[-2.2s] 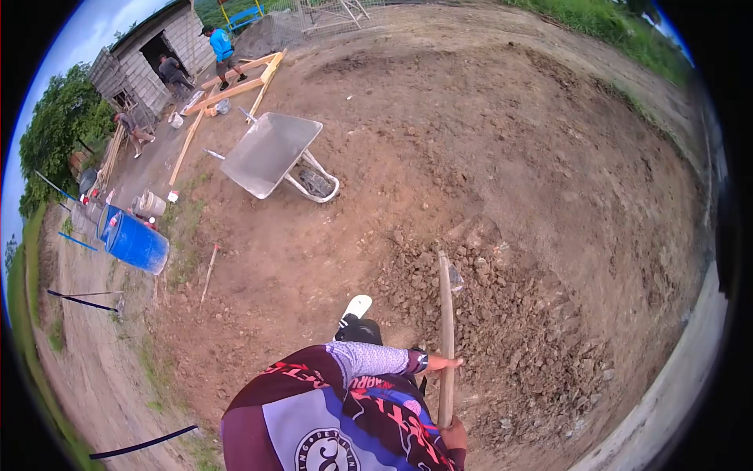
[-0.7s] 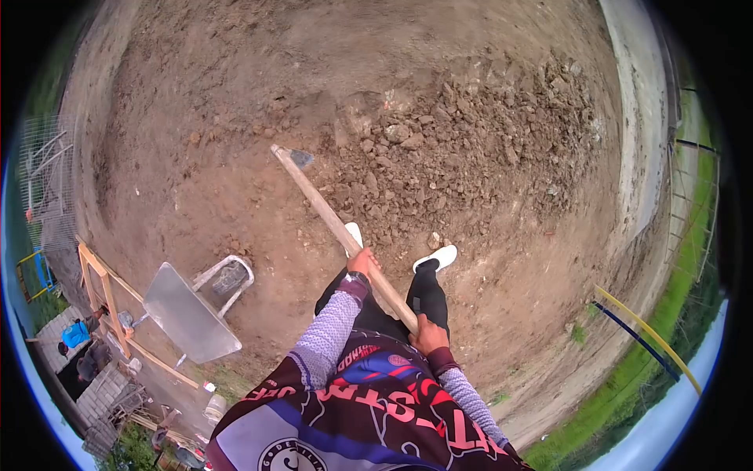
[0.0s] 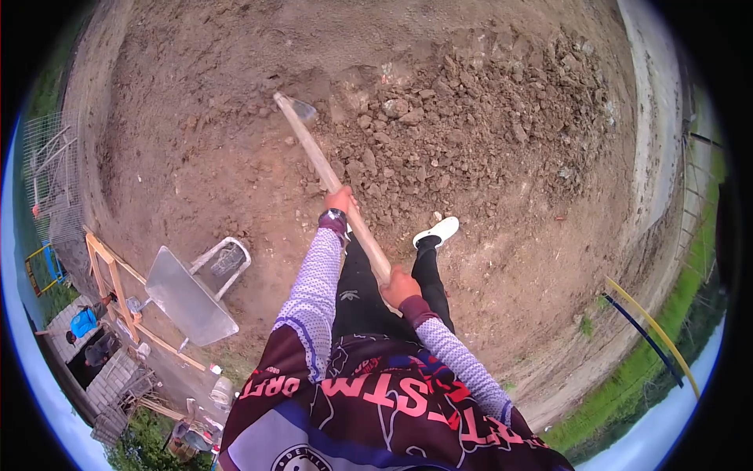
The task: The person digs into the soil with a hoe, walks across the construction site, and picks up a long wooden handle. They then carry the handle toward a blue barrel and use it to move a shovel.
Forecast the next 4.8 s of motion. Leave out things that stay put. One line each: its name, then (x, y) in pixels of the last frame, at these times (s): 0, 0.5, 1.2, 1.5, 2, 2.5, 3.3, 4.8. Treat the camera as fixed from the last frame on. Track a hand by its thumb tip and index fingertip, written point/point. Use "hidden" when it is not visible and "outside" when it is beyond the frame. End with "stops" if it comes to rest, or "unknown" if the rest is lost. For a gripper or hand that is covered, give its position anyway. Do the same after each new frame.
wooden-handled hoe: (322, 168) (331, 190) (316, 90) (364, 200) (160, 65) (369, 164) hidden hidden
left hand: (349, 188)/(350, 193) (372, 222)/(371, 225) (347, 128)/(343, 130) (392, 235)/(392, 241) (226, 91)/(224, 92) (391, 200)/(388, 204) unknown
right hand: (384, 285)/(395, 272) (415, 321)/(426, 307) (374, 241)/(384, 226) (415, 327)/(427, 317) (323, 213)/(332, 192) (407, 295)/(417, 284) (296, 117)/(315, 82) (379, 66)/(398, 47)

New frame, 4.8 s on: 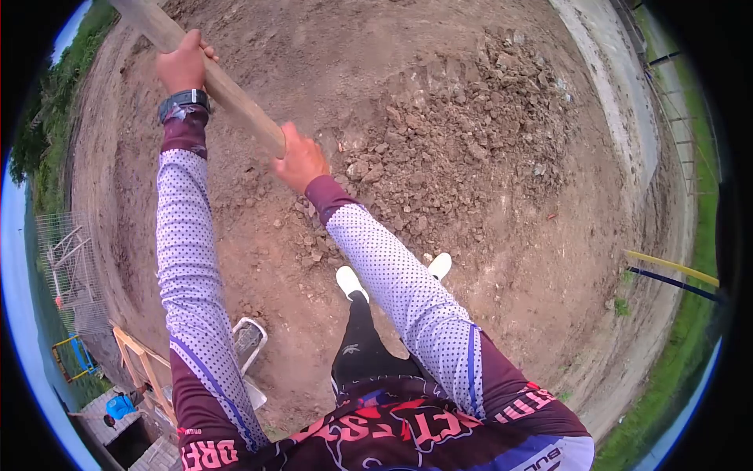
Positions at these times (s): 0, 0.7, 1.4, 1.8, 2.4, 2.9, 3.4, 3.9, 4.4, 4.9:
wooden-handled hoe: (151, 20) (273, 228) (280, 150) (334, 249) (62, 68) (362, 239) (146, 146) (271, 175) (298, 235) (48, 117)
left hand: (199, 34)/(202, 40) (339, 265)/(338, 268) (315, 183)/(308, 183) (371, 280)/(370, 284) (115, 68)/(116, 75) (397, 277)/(397, 282) (220, 187)/(216, 187) (302, 205)/(298, 207) (346, 273)/(346, 275) (95, 112)/(98, 119)
right hand: (277, 155)/(286, 135) (399, 336)/(407, 323) (352, 273)/(360, 261) (405, 354)/(414, 345) (216, 182)/(222, 158) (424, 358)/(434, 349) (304, 274)/(307, 254) (331, 290)/(339, 277) (387, 348)/(395, 336) (192, 204)/(195, 184)

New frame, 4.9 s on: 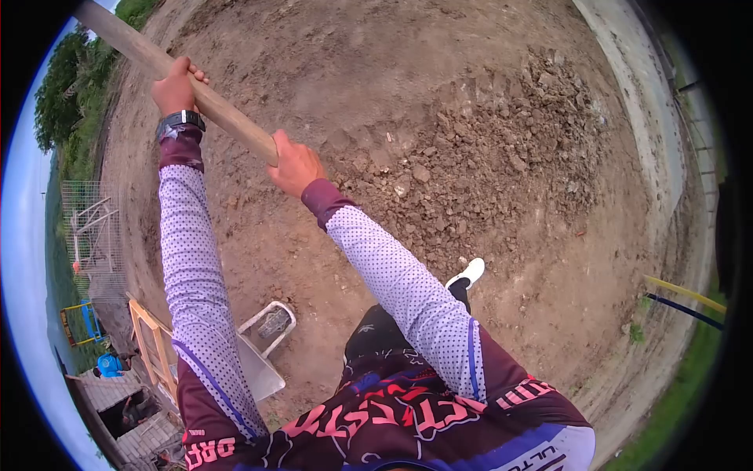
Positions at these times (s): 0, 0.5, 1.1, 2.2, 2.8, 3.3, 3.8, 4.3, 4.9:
wooden-handled hoe: (135, 47) (380, 224) (154, 83) (364, 179) hidden (436, 181) (359, 165) hidden (433, 197)
left hand: (188, 58)/(190, 65) (416, 264)/(416, 268) (223, 99)/(221, 104) (401, 232)/(401, 235) outside (465, 212)/(466, 217) (423, 208)/(423, 213) outside (463, 235)/(460, 239)
right hand: (275, 165)/(282, 146) (441, 338)/(451, 328) (312, 200)/(316, 179) (420, 319)/(431, 305) (336, 43)/(351, 22) (496, 285)/(505, 274) (466, 286)/(473, 269) (311, 53)/(322, 32) (487, 309)/(494, 299)

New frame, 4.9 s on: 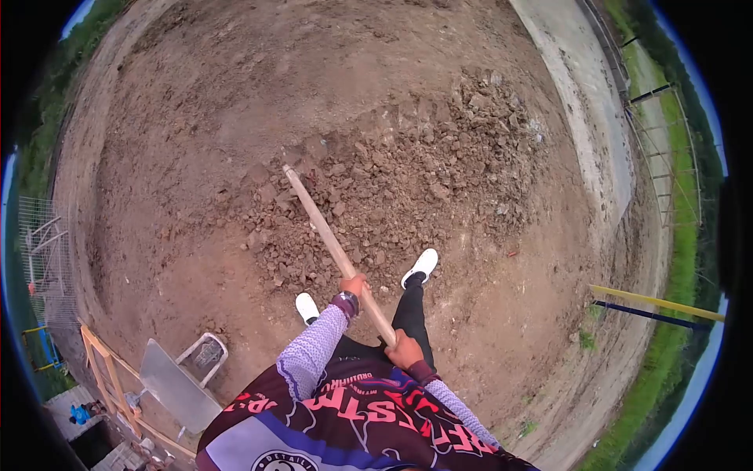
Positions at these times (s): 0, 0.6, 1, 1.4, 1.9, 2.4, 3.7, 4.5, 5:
wooden-handled hoe: (329, 239) (126, 90) outside (368, 224) (240, 112) outside outside (323, 229) hidden
left hand: (363, 274)/(362, 277) (201, 131)/(197, 134) (252, 15)/(248, 20) (399, 272)/(398, 276) (317, 205)/(314, 204) (318, 18)/(313, 25) outside (357, 275)/(356, 279) outside
right hand: (387, 349)/(395, 339) (276, 237)/(282, 209) (287, 136)/(299, 118) (410, 342)/(419, 334) (344, 289)/(354, 271) (330, 137)/(342, 123) (304, 132)/(321, 113) (371, 350)/(383, 338) (244, 120)/(262, 97)

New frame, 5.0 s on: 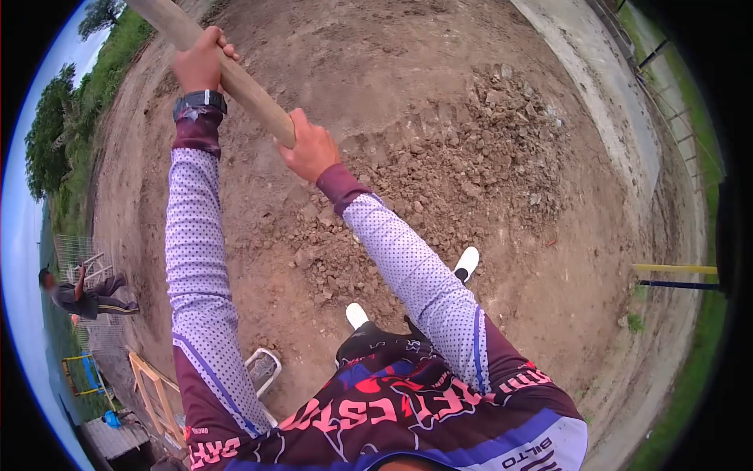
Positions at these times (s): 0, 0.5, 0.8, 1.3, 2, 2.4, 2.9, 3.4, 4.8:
wooden-handled hoe: (167, 18) (383, 205) (385, 236) (179, 44) (374, 213) (318, 196) (202, 69) (366, 239) (374, 244)
left hand: (219, 29)/(219, 34) (412, 239)/(413, 243) (421, 277)/(422, 281) (230, 63)/(233, 67) (406, 249)/(407, 253) (373, 246)/(374, 251) (239, 88)/(239, 95) (407, 272)/(409, 276) (415, 281)/(417, 286)
right hand: (282, 140)/(293, 121) (429, 303)/(438, 293) (440, 349)/(451, 336) (282, 163)/(294, 146) (427, 314)/(434, 305) (404, 318)/(411, 303) (287, 173)/(292, 158) (437, 331)/(443, 321) (441, 347)/(449, 336)

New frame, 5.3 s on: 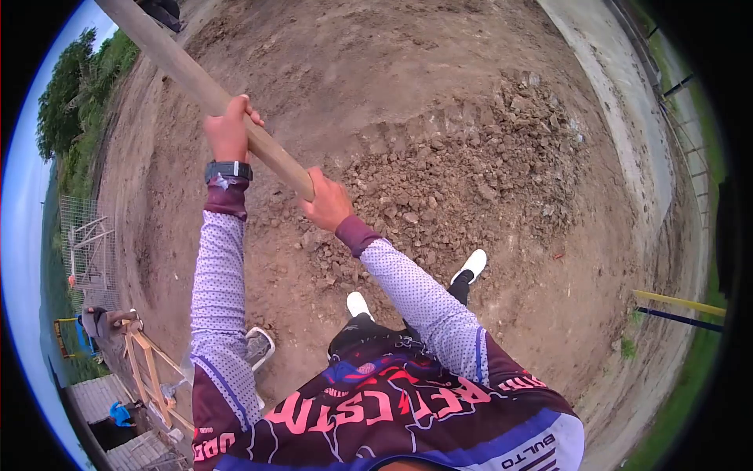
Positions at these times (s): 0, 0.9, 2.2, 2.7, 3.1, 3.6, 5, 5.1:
wooden-handled hoe: (188, 77) (363, 241) (306, 261) (194, 242) (63, 169) (255, 240) (240, 251) (234, 254)
left hand: (247, 99)/(247, 105) (404, 278)/(406, 283) (342, 293)/(344, 298) (259, 280)/(261, 281) (94, 160)/(96, 164) (277, 276)/(278, 279) (266, 283)/(267, 286) (260, 284)/(262, 288)
right hand: (306, 198)/(312, 179) (429, 342)/(437, 331) (360, 356)/(370, 346) (310, 330)/(313, 312) (163, 225)/(163, 208) (273, 338)/(285, 334) (278, 348)/(286, 338) (276, 349)/(286, 340)

